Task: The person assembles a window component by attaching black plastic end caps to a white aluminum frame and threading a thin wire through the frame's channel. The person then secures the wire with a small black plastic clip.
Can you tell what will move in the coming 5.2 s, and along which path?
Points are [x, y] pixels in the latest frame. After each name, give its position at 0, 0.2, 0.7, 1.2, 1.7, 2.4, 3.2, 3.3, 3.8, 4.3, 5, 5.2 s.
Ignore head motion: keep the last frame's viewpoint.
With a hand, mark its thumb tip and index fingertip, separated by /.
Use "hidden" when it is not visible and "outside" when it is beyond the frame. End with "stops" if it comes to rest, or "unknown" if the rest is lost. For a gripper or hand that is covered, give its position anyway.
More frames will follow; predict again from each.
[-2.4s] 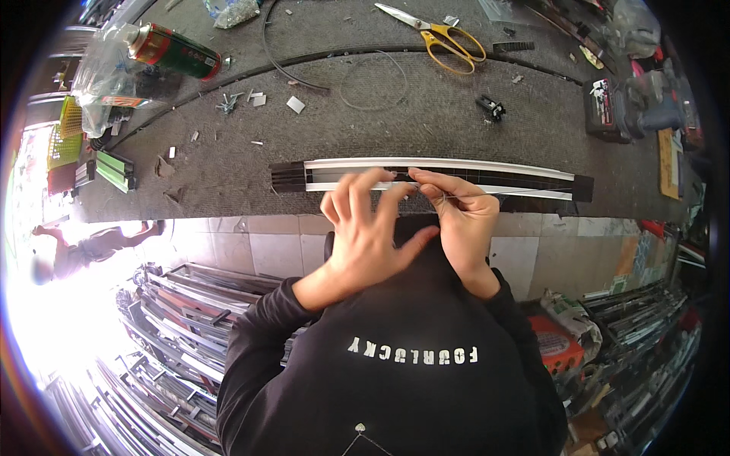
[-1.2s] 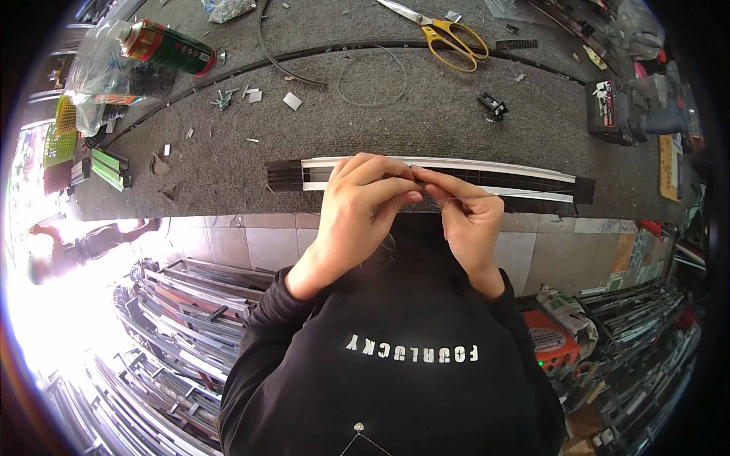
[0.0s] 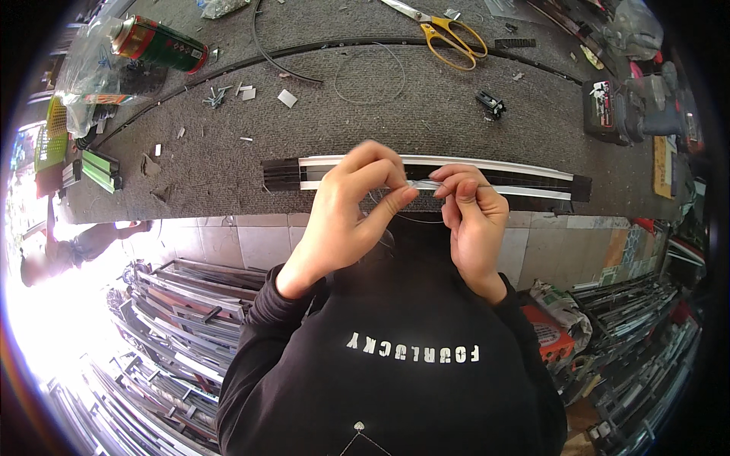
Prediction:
thin gray wire strand: [424, 188] [436, 181] [439, 173] [439, 176] [448, 185] [445, 185] [441, 194] [439, 195] [425, 186] [397, 189] [314, 198] [296, 227]
left hand: [407, 190]/[398, 188] [417, 172]/[406, 172] [422, 170]/[414, 149] [430, 193]/[430, 178] [419, 185]/[424, 180] [425, 198]/[424, 190] [428, 223]/[402, 215] [431, 213]/[403, 213] [415, 184]/[411, 175] [411, 196]/[407, 182] [132, 263]/[140, 271] [106, 330]/[113, 342]
right hand: [469, 175]/[439, 191] [472, 176]/[441, 188] [475, 180]/[443, 172] [472, 177]/[439, 170] [518, 198]/[517, 186] [502, 184]/[491, 173] [496, 185]/[488, 176] [497, 185]/[488, 176] [491, 185]/[489, 181] [493, 180]/[489, 179] stops

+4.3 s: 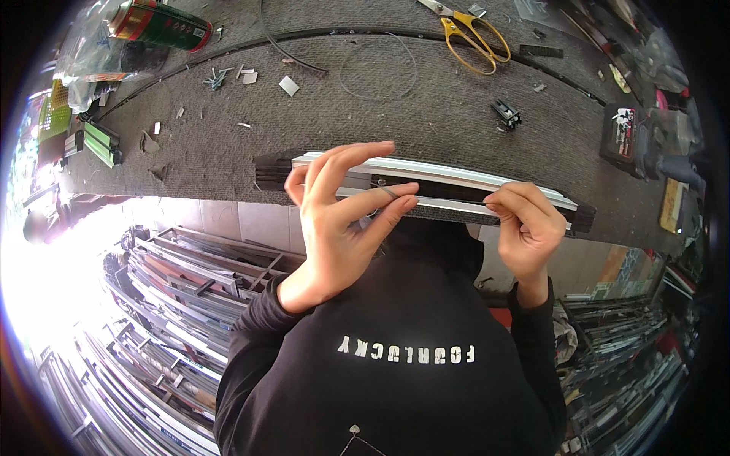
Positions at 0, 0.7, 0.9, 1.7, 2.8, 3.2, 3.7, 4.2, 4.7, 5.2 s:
thin gray wire strand: [394, 196] [305, 202] [287, 222] [364, 200] [341, 181] [340, 184] [348, 181] [348, 181] [401, 181] [413, 169]
left hand: [407, 208]/[404, 192] [125, 249]/[132, 257] [100, 306]/[106, 318] [335, 224]/[324, 216] [300, 162]/[286, 190] [290, 156]/[277, 195] [290, 131]/[293, 189] [288, 136]/[294, 191] [478, 139]/[435, 142] [481, 138]/[466, 138]
right hand: [497, 197]/[493, 196] [494, 196]/[493, 195] [495, 195]/[494, 195] [499, 206]/[497, 205] [474, 220]/[477, 209] [470, 220]/[474, 210] [432, 204]/[435, 195] [422, 208]/[421, 197] [443, 206]/[440, 186] [445, 191]/[447, 158]

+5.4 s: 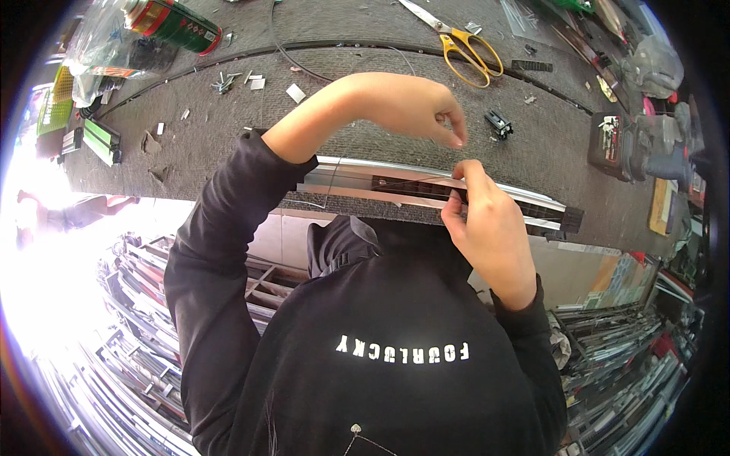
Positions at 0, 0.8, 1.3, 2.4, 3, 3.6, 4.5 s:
thin gray wire strand: [428, 177] [430, 123] [429, 157] [464, 178] [444, 198] [385, 226] [415, 168]
left hand: [461, 147]/[454, 142] [426, 210]/[460, 166] [436, 213]/[454, 179] [455, 188]/[458, 173] [415, 223]/[411, 218] [116, 323]/[115, 320] [381, 218]/[387, 232]
right hand: [451, 195]/[457, 176] [460, 214]/[472, 201] [464, 218]/[471, 195] [461, 199]/[470, 193] [457, 198]/[470, 192] [453, 203]/[467, 194] [455, 205]/[467, 193]

